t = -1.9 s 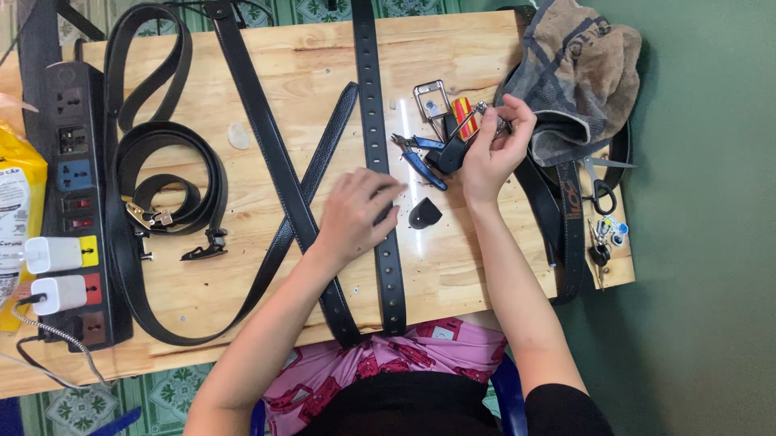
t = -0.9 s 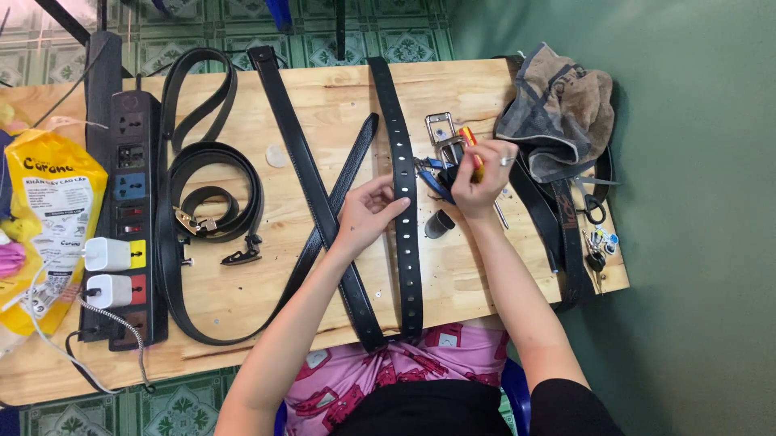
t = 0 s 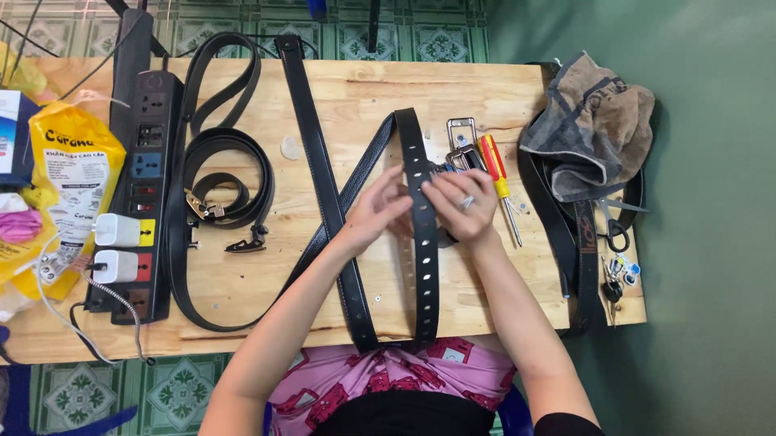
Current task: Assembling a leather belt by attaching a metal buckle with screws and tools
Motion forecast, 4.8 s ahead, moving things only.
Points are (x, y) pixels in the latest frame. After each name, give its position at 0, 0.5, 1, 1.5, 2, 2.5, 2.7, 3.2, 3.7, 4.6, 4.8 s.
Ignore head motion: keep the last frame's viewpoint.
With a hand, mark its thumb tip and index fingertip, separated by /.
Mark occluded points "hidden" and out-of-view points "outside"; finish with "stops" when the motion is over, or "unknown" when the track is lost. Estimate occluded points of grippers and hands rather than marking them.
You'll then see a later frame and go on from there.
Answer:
black perforated leather belt: (423, 216) (399, 219) (398, 216) (396, 226) (406, 244) stops
gray and brown cloth: (590, 127) (590, 127) (592, 116) (619, 90) (399, 157) (396, 173) (387, 170) (405, 206) (444, 269) (396, 222) (392, 239)
left hand: (413, 203)/(409, 165) (396, 196)/(382, 145) (396, 196)/(385, 142) (389, 197)/(385, 157) (352, 167)/(372, 156) (347, 201)/(338, 153) (314, 183)/(307, 146) (267, 190)/(249, 148) (301, 270)/(272, 266) (345, 232)/(341, 178) (325, 234)/(348, 210)
right hand: (432, 195)/(417, 189) (476, 155)/(471, 152) (604, 162)/(608, 156) (737, 10)/(742, 50) (484, 103)/(485, 125) (484, 162)/(474, 155) (505, 139)/(500, 127) (526, 223)/(558, 139) (578, 252)/(591, 256) (481, 222)/(511, 155) (439, 251)/(438, 212)

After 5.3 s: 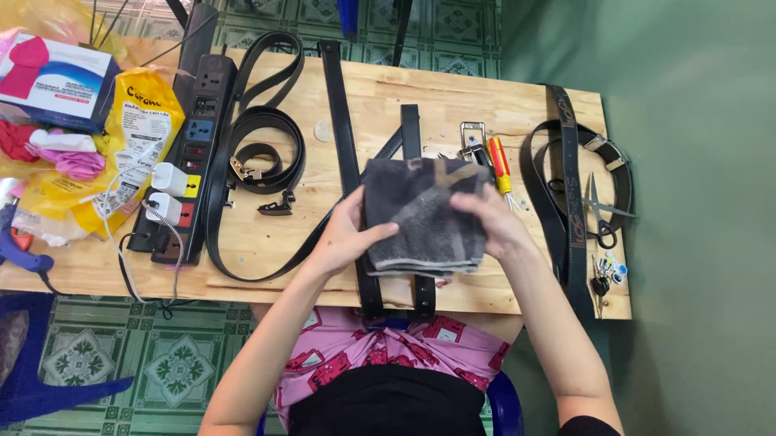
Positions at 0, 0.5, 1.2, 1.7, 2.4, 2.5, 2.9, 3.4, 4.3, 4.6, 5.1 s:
black perforated leather belt: (411, 139) (411, 139) (411, 139) (419, 203) (411, 204) (409, 207) (393, 202) stops
gray and brown cloth: (423, 216) (431, 242) (451, 257) (518, 170) (416, 145) (407, 149) (403, 137) (398, 143) (404, 129) (435, 83) (432, 202)
left hand: (402, 230)/(392, 183) (381, 226)/(395, 219) (434, 230)/(450, 197) (428, 185)/(406, 162) (405, 160)/(400, 133) (399, 165)/(401, 136) (400, 143)/(410, 151) (382, 136)/(401, 144) (395, 139)/(405, 125) (394, 131)/(406, 119) (388, 129)/(404, 126)
right hand: (443, 198)/(450, 183) (473, 241)/(459, 237) (471, 254)/(429, 234) (479, 183)/(483, 148) (432, 150)/(414, 138) (431, 156)/(410, 140) (423, 129)/(408, 125) (394, 156)/(399, 126) (416, 145)/(410, 119) (438, 95)/(440, 65) (433, 187)/(436, 177)

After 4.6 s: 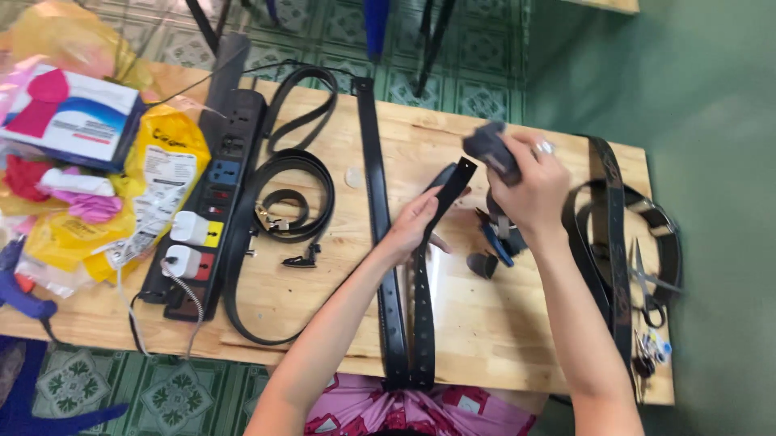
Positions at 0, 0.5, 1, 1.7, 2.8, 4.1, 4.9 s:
black perforated leather belt: (421, 260) (423, 263) (423, 259) (440, 266) (447, 286) (453, 321) (472, 298)
gray and brown cloth: (492, 151) (473, 270) (461, 267) (483, 243) (466, 253) (452, 278) (476, 379)
left hand: (439, 193)/(450, 178) (431, 188)/(447, 185) (433, 191)/(449, 186) (448, 215)/(452, 193) (461, 218)/(456, 200) (466, 215)/(462, 220) (451, 130)/(447, 160)
right hand: (493, 163)/(501, 135) (476, 255)/(478, 242) (455, 246)/(453, 241) (494, 224)/(473, 219) (475, 244)/(486, 193) (443, 259)/(441, 239) (462, 358)/(455, 319)

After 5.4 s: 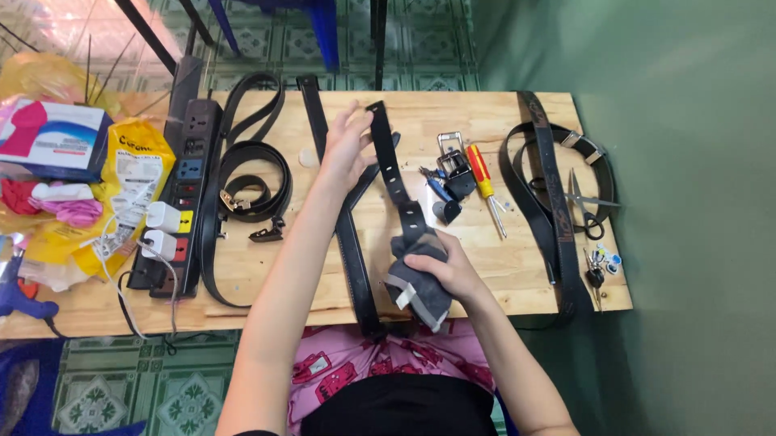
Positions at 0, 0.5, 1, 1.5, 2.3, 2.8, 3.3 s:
black perforated leather belt: (410, 216) (388, 201) (388, 196) (392, 188) (381, 203) (388, 199) (389, 187)
gray and brown cloth: (418, 279) (397, 250) (394, 260) (412, 301) (392, 291) (422, 339) (392, 279)
left hand: (374, 113)/(356, 105) (357, 183)/(387, 198) (381, 151)/(382, 166) (352, 111)/(354, 117) (378, 153)/(383, 163) (362, 120)/(370, 125) (390, 188)/(401, 200)
right hand: (402, 261)/(404, 246) (379, 230)/(383, 222) (375, 238)/(381, 235) (401, 272)/(408, 272) (370, 268)/(381, 267) (412, 315)/(417, 313) (385, 255)/(384, 250)

